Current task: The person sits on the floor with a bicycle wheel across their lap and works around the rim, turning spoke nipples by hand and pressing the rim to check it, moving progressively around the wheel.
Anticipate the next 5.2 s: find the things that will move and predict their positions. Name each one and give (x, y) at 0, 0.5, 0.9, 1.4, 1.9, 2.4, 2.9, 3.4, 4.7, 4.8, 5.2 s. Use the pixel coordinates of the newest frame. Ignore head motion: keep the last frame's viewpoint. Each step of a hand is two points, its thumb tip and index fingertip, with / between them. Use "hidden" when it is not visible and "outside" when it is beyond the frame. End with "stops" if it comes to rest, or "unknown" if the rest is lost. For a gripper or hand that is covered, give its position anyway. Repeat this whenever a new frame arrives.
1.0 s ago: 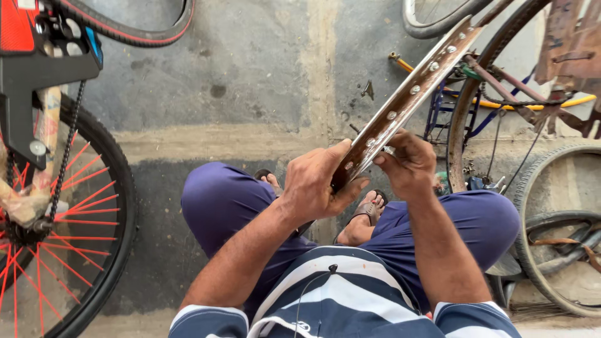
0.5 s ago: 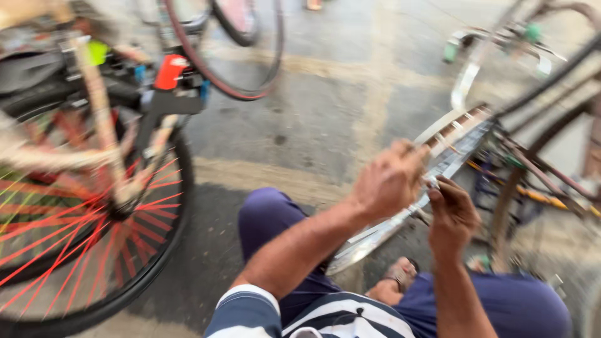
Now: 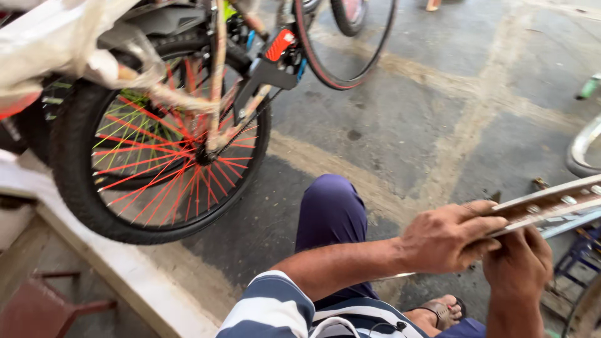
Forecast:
spoked bicycle wheel with rusty bare rim: (521, 218) (525, 226) (532, 226) (531, 230) (539, 245) (534, 232) (528, 238) (506, 230) (515, 232) (516, 232) (513, 237)
left hand: (495, 248)/(499, 221) (502, 254)/(503, 212) (491, 260)/(486, 211) (488, 263)/(486, 214) (493, 278)/(496, 227) (489, 264)/(490, 215) (483, 260)/(485, 213) (475, 213)/(492, 206) (488, 226)/(504, 233) (479, 225)/(498, 233) (489, 245)/(504, 253)
right hand: (518, 227)/(508, 223) (481, 241)/(485, 226) (480, 239)/(499, 231) (487, 238)/(505, 231) (489, 245)/(499, 233) (481, 252)/(500, 238) (475, 244)/(470, 221) (495, 240)/(512, 232) (500, 229)/(521, 228) (502, 227)/(527, 234) (481, 256)/(493, 224)

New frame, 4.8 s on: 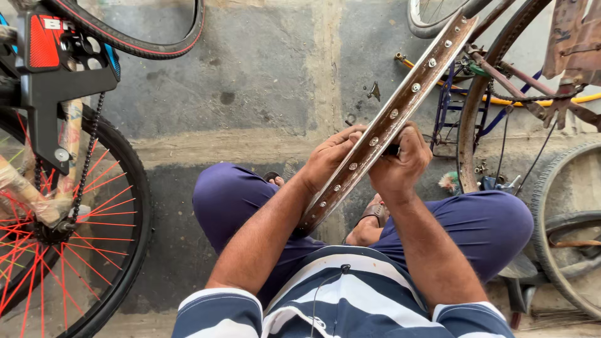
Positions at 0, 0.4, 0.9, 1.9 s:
left hand: (357, 135)/(376, 132) (374, 147)/(388, 145) (358, 147)/(375, 142) (380, 132)/(394, 137)
right hand: (371, 132)/(391, 128) (369, 167)/(363, 133) (367, 146)/(373, 122) (372, 163)/(362, 133)

